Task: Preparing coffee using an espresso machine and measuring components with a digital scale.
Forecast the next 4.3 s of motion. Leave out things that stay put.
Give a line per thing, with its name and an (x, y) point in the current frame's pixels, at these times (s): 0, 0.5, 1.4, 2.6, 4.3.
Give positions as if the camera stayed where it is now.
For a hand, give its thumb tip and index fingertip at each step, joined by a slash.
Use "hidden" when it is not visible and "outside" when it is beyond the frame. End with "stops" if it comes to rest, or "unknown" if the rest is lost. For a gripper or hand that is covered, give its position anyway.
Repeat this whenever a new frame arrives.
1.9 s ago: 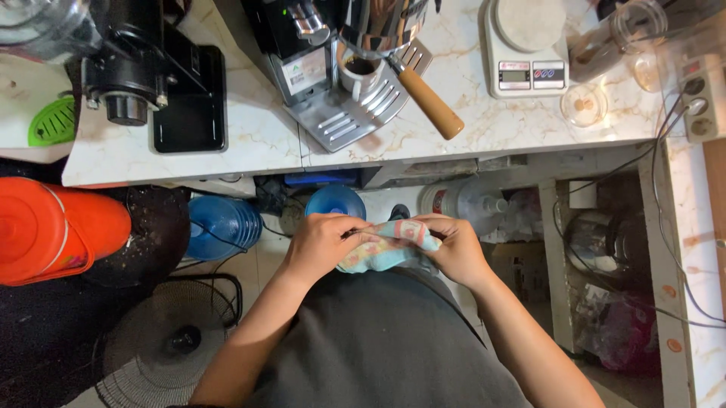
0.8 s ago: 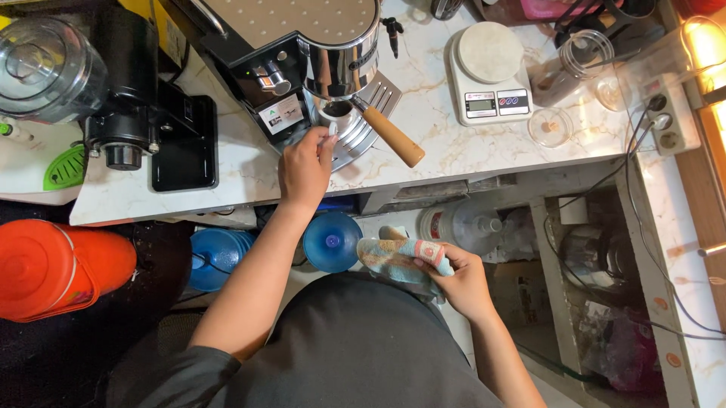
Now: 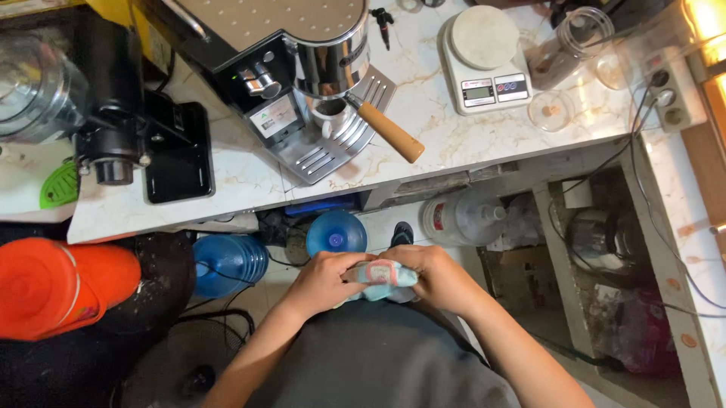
light blue patterned cloth: (382, 279) (435, 270) (465, 236) (479, 47) (475, 62)
dark teal cloth: hidden hidden hidden outside (602, 202)
left hand: (373, 281)/(375, 255) (309, 310)/(326, 286) (478, 298)/(500, 240) (399, 217)/(402, 217) (582, 259)/(590, 198)
right hand: (406, 279)/(381, 260) (455, 284)/(448, 258) (516, 263)/(504, 241) outside unknown

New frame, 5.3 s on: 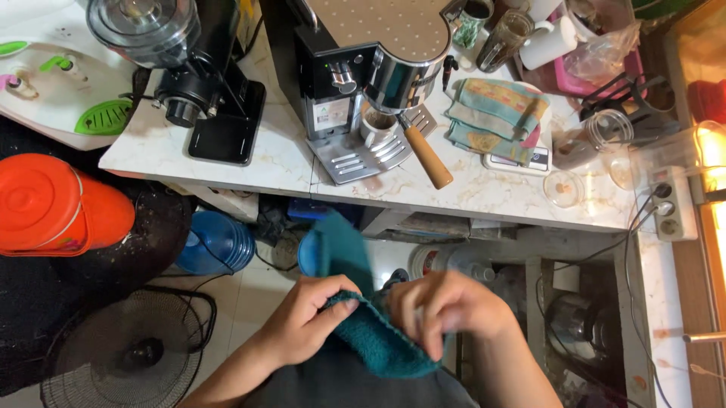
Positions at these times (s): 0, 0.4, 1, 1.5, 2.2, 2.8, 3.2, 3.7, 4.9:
dark teal cloth: (363, 312) (370, 321) (405, 256) (463, 264) (475, 274) (462, 172) (456, 176) (440, 209) (459, 251)
espresso machine with wooden-handled portafilter: (369, 68) (369, 68) (369, 68) (369, 68) (369, 68) (368, 66) (362, 74) (356, 83) (360, 71)
left hand: (353, 302)/(354, 304) (358, 268)/(352, 250) (412, 323)/(429, 225) (461, 342)/(481, 254) (427, 278)/(428, 282) (347, 181)/(306, 148) (335, 188)/(302, 149) (307, 185)/(285, 139) (399, 290)/(411, 278)
right hand: (417, 321)/(428, 321) (342, 310)/(331, 292) (435, 332)/(419, 233) (443, 264)/(444, 242) (433, 273)/(422, 255) (434, 153)/(442, 138) (420, 162)/(423, 135) (410, 197)/(423, 158) (441, 245)/(434, 231)

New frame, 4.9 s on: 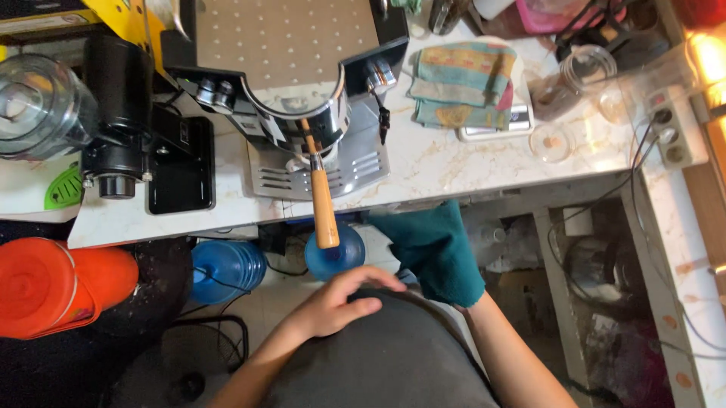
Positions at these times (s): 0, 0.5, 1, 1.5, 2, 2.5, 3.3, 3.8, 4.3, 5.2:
dark teal cloth: (433, 249) (446, 241) (511, 250) (495, 220) (482, 161) (475, 164) (474, 171) (473, 171) (474, 169) (473, 176)
left hand: (378, 301)/(391, 283) (463, 308)/(477, 296) (468, 257)/(466, 229) (448, 245)/(435, 240) (354, 210)/(342, 202) (292, 184)/(268, 160) (290, 185)/(270, 161) (289, 185)/(268, 161) stops
right hand: (422, 238)/(413, 223) (458, 268)/(446, 271) (487, 239)/(475, 241) (477, 216)/(470, 201) (463, 146)/(462, 142) (452, 149)/(459, 145) (451, 150)/(459, 152) (453, 152)/(459, 149) (451, 148)/(461, 150) (453, 159)/(461, 151)

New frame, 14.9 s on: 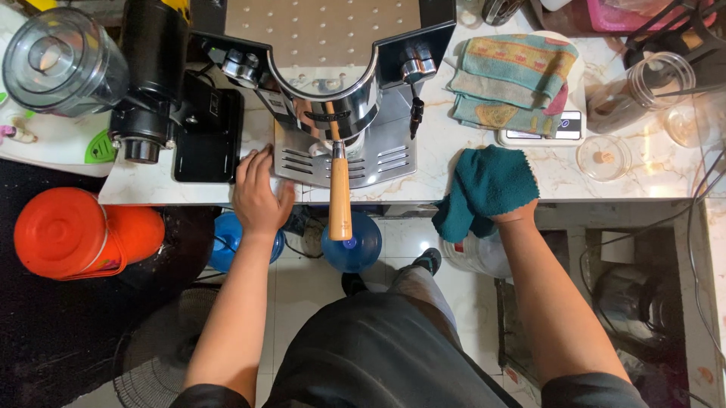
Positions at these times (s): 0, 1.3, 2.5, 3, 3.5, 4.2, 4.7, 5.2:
light blue patterned cloth: (513, 85) (513, 85) (513, 85) (513, 85) (513, 85) (513, 85) (507, 84) (502, 140)
dark teal cloth: (485, 190) (485, 192) (484, 192) (484, 192) (485, 191) (500, 231) (437, 228) (602, 179)
left hand: (287, 181)/(272, 155) (233, 53)/(244, 82) (231, 55)/(243, 82) (229, 57)/(243, 85) (225, 60)/(252, 84) (364, 252)/(356, 234) (434, 253)/(432, 239) (518, 171)/(528, 154)
right hand: (463, 164)/(476, 172) (463, 161)/(476, 169) (463, 164)/(476, 169) (465, 164)/(476, 166) (465, 163)/(477, 167) (468, 231)/(462, 218) (551, 77)/(580, 71) (590, 221)/(597, 191)

